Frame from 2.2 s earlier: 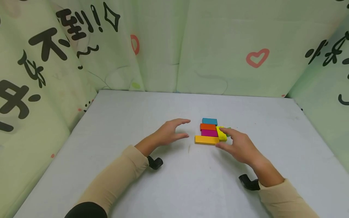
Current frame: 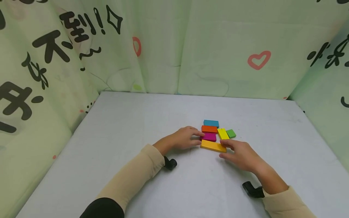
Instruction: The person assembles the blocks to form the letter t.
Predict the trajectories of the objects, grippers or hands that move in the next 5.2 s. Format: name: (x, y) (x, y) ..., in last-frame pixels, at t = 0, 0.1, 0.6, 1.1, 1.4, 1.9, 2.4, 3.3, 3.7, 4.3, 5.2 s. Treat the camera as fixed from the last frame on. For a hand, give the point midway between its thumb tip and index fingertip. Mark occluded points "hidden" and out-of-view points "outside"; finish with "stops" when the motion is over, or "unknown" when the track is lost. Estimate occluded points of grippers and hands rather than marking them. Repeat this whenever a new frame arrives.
long golden-orange block: (213, 146) (214, 146) (214, 147) (215, 151) (215, 152) (215, 152) (215, 152) (220, 153) stops

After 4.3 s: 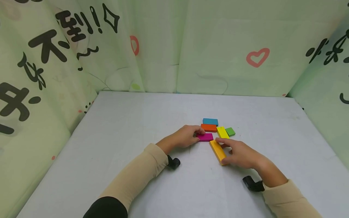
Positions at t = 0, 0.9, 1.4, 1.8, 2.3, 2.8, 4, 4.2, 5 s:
long golden-orange block: (219, 153) (217, 153) (216, 154) (215, 154) (216, 155) hidden (223, 161) stops
magenta block: (205, 137) (205, 138) (205, 138) (205, 139) (205, 139) (207, 141) (213, 145) stops

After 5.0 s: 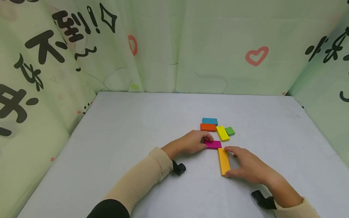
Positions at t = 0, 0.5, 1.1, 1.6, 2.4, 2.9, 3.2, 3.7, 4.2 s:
magenta block: (213, 145) (214, 144) (214, 144) (215, 145) (217, 145) (217, 145) (220, 147) stops
left hand: (214, 143) (215, 143) (214, 143) (216, 144) (217, 144) (217, 145) (219, 147) (222, 151) (226, 155)
right hand: (226, 161) (226, 160) (226, 160) (227, 160) (229, 161) (229, 158) (230, 155) (232, 150) (233, 147)

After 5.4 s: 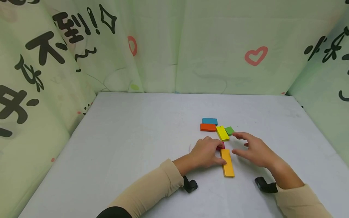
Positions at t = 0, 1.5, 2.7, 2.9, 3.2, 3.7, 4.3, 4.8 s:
right hand: (235, 142) (228, 133) (224, 131) (224, 131) (226, 131) (230, 131) (232, 132) (235, 134)

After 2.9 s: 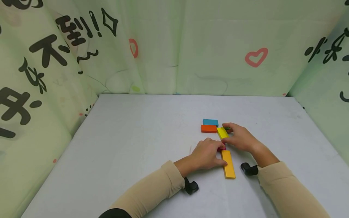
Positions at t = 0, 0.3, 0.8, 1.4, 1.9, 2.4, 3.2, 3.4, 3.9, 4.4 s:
bright yellow block: (222, 133) (224, 133) (225, 133) (227, 134) (230, 136) (230, 138) (233, 141) (233, 142) (233, 145) (234, 146)
right hand: (225, 132) (226, 132) (230, 132) (233, 133) (236, 135) (233, 136) (236, 140) (237, 141) (236, 143) (236, 145)

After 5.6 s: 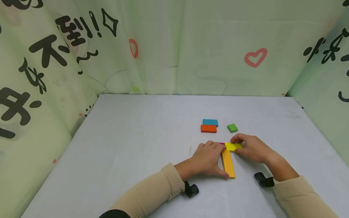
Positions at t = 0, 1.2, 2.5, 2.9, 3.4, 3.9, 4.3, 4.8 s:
long golden-orange block: (228, 164) (228, 161) (226, 157) stops
left hand: (231, 161) (230, 159) (229, 154) (229, 153) (224, 147) (213, 130) (214, 125) (214, 125)

